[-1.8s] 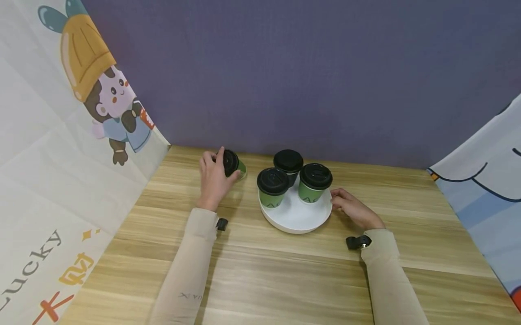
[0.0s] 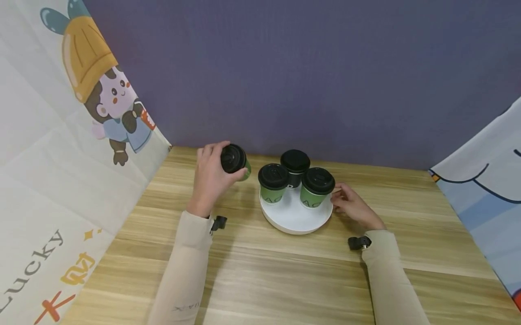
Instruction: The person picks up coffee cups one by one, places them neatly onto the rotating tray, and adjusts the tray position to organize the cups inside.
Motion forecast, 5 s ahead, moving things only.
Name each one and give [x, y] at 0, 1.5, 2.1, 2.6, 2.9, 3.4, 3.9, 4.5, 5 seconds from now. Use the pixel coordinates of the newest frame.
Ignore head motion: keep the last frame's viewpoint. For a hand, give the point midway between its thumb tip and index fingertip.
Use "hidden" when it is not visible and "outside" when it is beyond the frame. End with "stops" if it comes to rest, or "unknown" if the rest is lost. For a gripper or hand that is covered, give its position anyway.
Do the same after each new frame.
green coffee cup with black lid: [236, 162] [254, 178] [264, 186] [270, 190] [273, 190] [281, 196] [285, 199] stops
left hand: [238, 156] [262, 171] [272, 181] [278, 184] [281, 185] [289, 191] [294, 196] stops

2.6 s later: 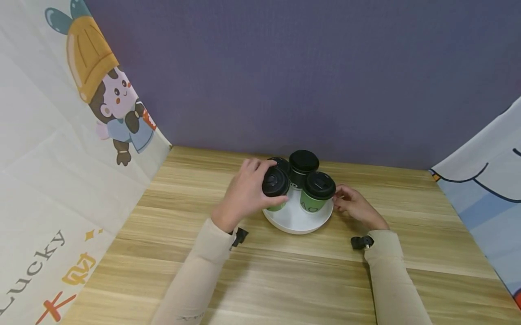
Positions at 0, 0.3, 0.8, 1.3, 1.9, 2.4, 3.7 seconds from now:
green coffee cup with black lid: [276, 188] [279, 188] [286, 193] [290, 197] stops
left hand: [284, 182] [286, 183] [294, 189] [298, 194] [301, 196] stops

